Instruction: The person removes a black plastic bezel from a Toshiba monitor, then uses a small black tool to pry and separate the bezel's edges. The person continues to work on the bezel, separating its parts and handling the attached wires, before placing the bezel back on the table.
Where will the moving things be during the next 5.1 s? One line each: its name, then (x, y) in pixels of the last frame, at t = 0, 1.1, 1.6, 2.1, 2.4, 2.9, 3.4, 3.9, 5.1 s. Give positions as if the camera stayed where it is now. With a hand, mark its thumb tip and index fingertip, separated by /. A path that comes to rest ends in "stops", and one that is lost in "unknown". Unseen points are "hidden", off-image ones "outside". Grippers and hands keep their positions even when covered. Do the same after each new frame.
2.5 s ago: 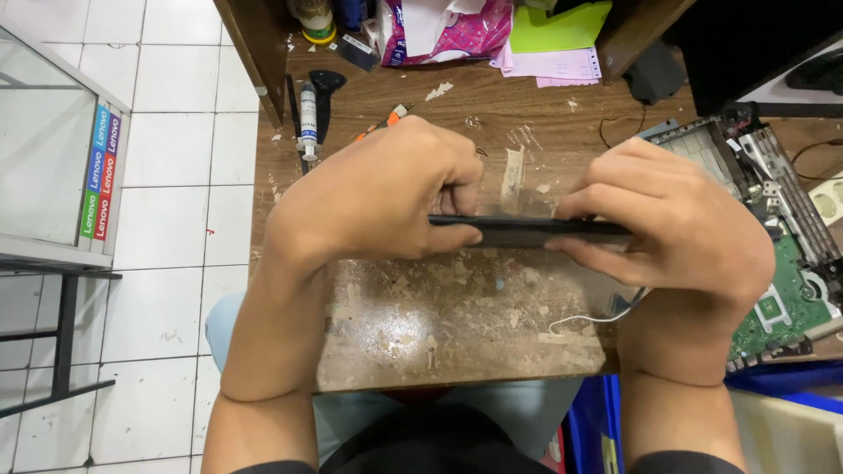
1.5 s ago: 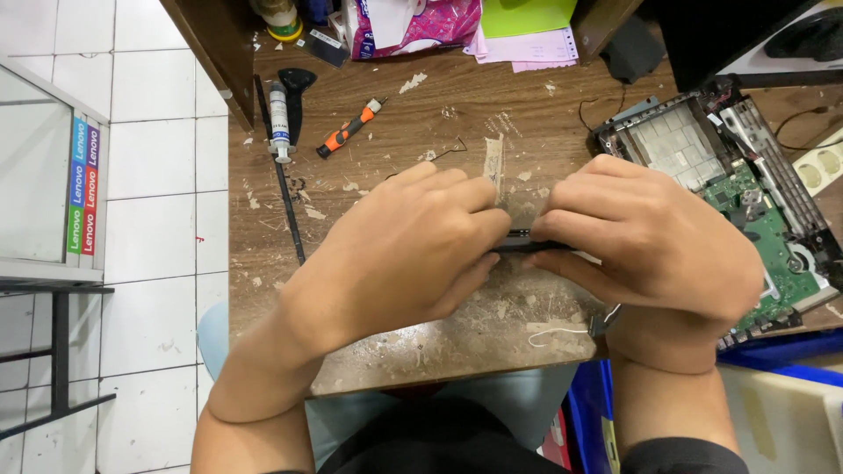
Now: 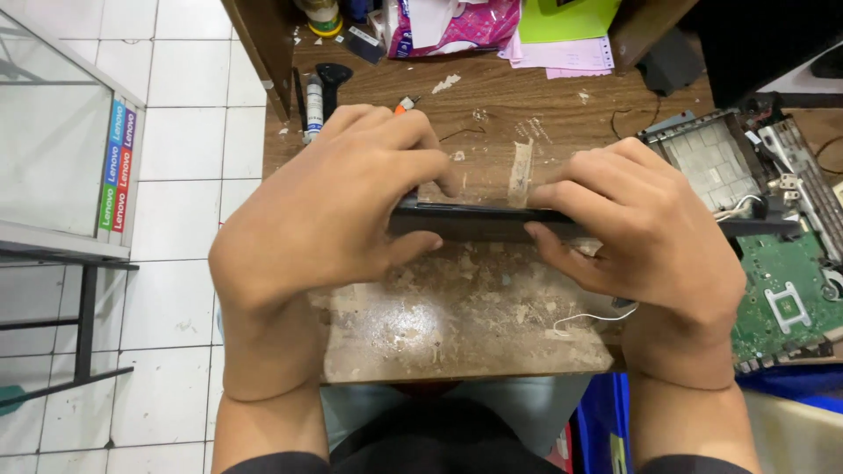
black Toshiba laptop screen assembly with bezel: (580, 225) (573, 234) (574, 235) (574, 232) (575, 229) (577, 223) (449, 126) (492, 145) (487, 109)
left hand: (433, 251)/(445, 200) (431, 236)/(410, 221) (427, 233)/(404, 224) (433, 237)/(419, 222) (434, 226)/(409, 217) (415, 243)/(418, 84) (468, 143)/(445, 106) (566, 186)/(554, 161) (599, 179)/(592, 150)
right hand: (532, 220)/(542, 205) (462, 228)/(480, 213) (463, 224)/(477, 213) (470, 222)/(477, 212) (466, 219)/(484, 206) (463, 215)/(491, 197) (542, 165)/(604, 162) (622, 237)/(650, 222) (581, 191)/(615, 172)

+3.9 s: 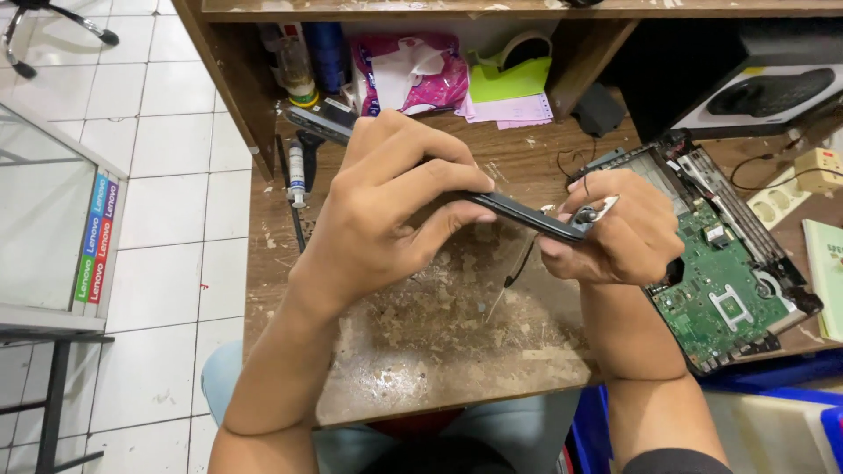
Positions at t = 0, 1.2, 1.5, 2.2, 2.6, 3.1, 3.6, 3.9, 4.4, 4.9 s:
black Toshiba laptop screen assembly with bezel: (441, 182) (434, 155) (430, 149) (424, 153) (452, 173) (491, 181) (491, 179) (500, 187) (530, 199) (532, 201)
left hand: (495, 206)/(485, 188) (520, 199)/(515, 179) (521, 197)/(520, 185) (520, 199)/(520, 188) (511, 203)/(496, 179) (525, 194)/(513, 180) (521, 191)/(510, 180) (538, 200)/(520, 182) (523, 198)/(498, 178) (539, 204)/(512, 184)
right hand: (551, 245)/(578, 234) (516, 212)/(540, 195) (516, 214)/(536, 195) (512, 223)/(532, 205) (537, 222)/(562, 215) (534, 197)/(546, 192) (529, 203)/(542, 200) (541, 195)/(538, 188) (581, 209)/(582, 203) (548, 208)/(562, 198)

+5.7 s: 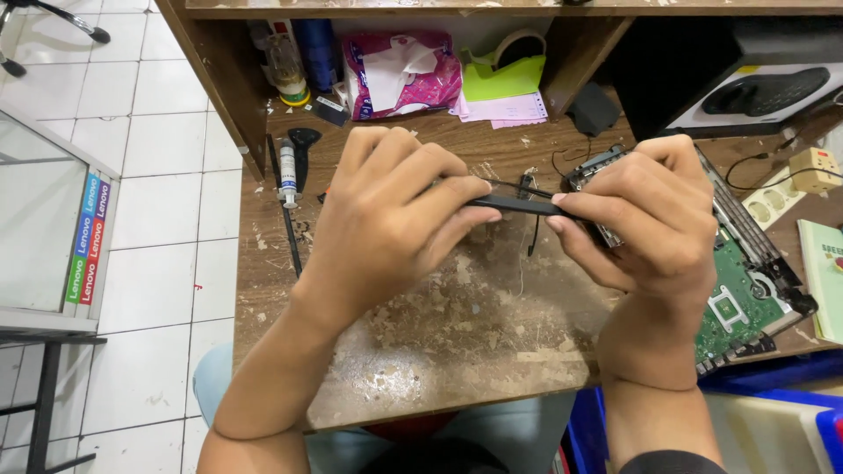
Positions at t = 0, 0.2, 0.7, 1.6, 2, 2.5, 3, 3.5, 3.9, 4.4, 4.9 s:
black Toshiba laptop screen assembly with bezel: (511, 204) (505, 192) (510, 197) (507, 197) (543, 199) (569, 217) (575, 220) (575, 220) (573, 219) (536, 213) (498, 222)
left hand: (503, 208)/(478, 190) (479, 204)/(460, 180) (509, 207)/(489, 188) (497, 212)/(488, 188) (507, 218)/(488, 198) (524, 248)/(509, 221) (513, 253)/(496, 227) (513, 251)/(492, 232) (472, 243)/(464, 230) (504, 210)/(509, 191) (512, 230)/(526, 208)
right hand: (550, 207)/(559, 203) (561, 197)/(574, 192) (531, 194)/(539, 188) (533, 200)/(543, 187) (575, 198)/(585, 181) (534, 225)/(539, 207) (534, 231)/(537, 212) (532, 231)/(535, 212) (530, 232)/(536, 209) (578, 222)/(598, 202) (541, 260)/(588, 280)

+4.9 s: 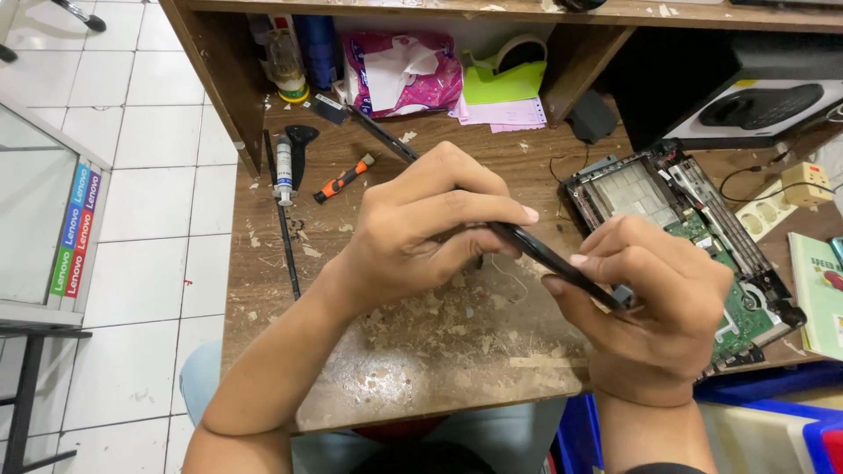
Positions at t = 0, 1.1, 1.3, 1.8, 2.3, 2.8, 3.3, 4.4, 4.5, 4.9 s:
black Toshiba laptop screen assembly with bezel: (498, 226) (473, 214) (471, 205) (464, 213) (462, 218) (464, 206) (449, 193) (462, 204) (464, 198) (470, 201)
left hand: (512, 235)/(527, 214) (536, 263)/(548, 244) (518, 243)/(520, 208) (491, 222)/(474, 193) (537, 254)/(517, 232) (533, 238)/(515, 219) (535, 234)/(520, 212) (536, 236)/(518, 220) (535, 235)/(518, 216) (548, 235)/(528, 215)
right hand: (540, 267)/(587, 288) (543, 275)/(568, 281) (553, 267)/(573, 270) (584, 262)/(595, 270) (563, 292)/(597, 283) (553, 282)/(598, 272) (521, 254)/(551, 250) (580, 307)/(629, 274) (589, 311)/(647, 282) (597, 304)/(631, 288)

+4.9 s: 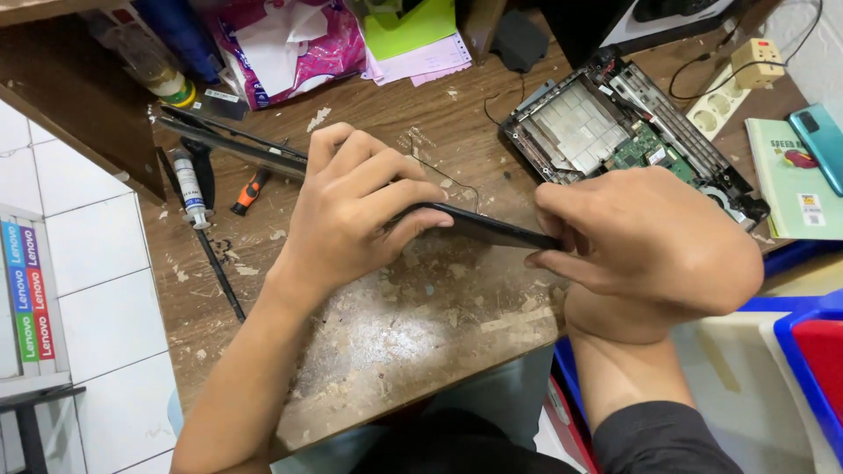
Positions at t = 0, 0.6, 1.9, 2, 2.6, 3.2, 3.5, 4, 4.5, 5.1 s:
black Toshiba laptop screen assembly with bezel: (375, 188) (393, 175) (406, 162) (405, 162) (414, 157) (408, 164) (410, 180) (425, 214) (422, 205) (424, 205)
left hand: (459, 215)/(435, 195) (532, 204)/(518, 193) (558, 208)/(535, 193) (556, 207)/(536, 192) (548, 199)/(542, 188) (417, 157)/(391, 136) (414, 170)/(388, 153) (455, 208)/(428, 192) (454, 204)/(437, 190) (454, 203)/(436, 192)
right hand: (545, 263)/(576, 238) (545, 236)/(574, 219) (531, 224)/(550, 209) (533, 228)/(555, 206) (592, 212)/(588, 201) (546, 194)/(563, 171) (541, 201)/(579, 176) (485, 223)/(509, 195) (459, 218)/(485, 193) (455, 215)/(494, 199)

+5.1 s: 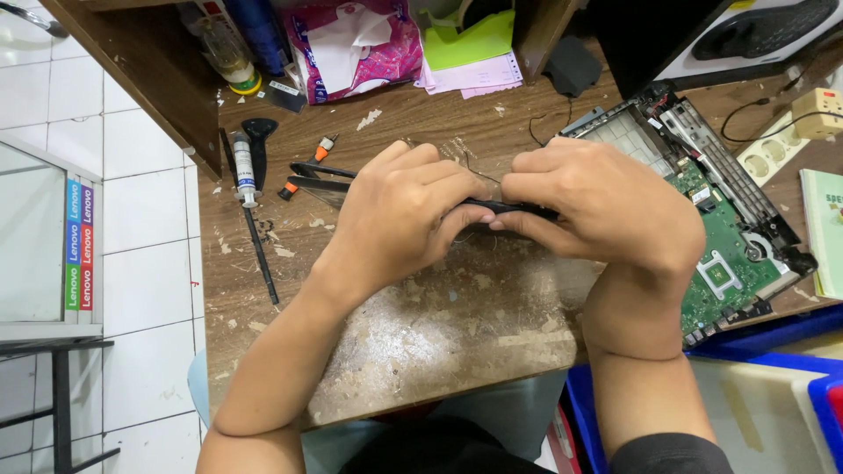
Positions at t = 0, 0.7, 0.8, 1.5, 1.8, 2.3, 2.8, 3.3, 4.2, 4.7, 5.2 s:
black Toshiba laptop screen assembly with bezel: (468, 208) (451, 200) (453, 191) (498, 148) (505, 112) (477, 158) (486, 211) (469, 218) (477, 212) stops
left hand: (498, 210)/(481, 197) (385, 199)/(360, 165) (359, 181)/(330, 172) (227, 47)/(279, 65) (359, 205)/(364, 216) (364, 169)/(380, 141) (343, 124)/(374, 113) (427, 218)/(408, 197) (444, 220)/(428, 213) (445, 217)/(421, 214) (378, 230)/(367, 199)
right hand: (496, 221)/(536, 212) (499, 205)/(526, 189) (497, 196)/(518, 179) (501, 124)/(531, 113) (536, 89)/(578, 80) (521, 148)/(562, 126) (474, 202)/(495, 179) (471, 222)/(497, 194) (460, 221)/(491, 201) stops

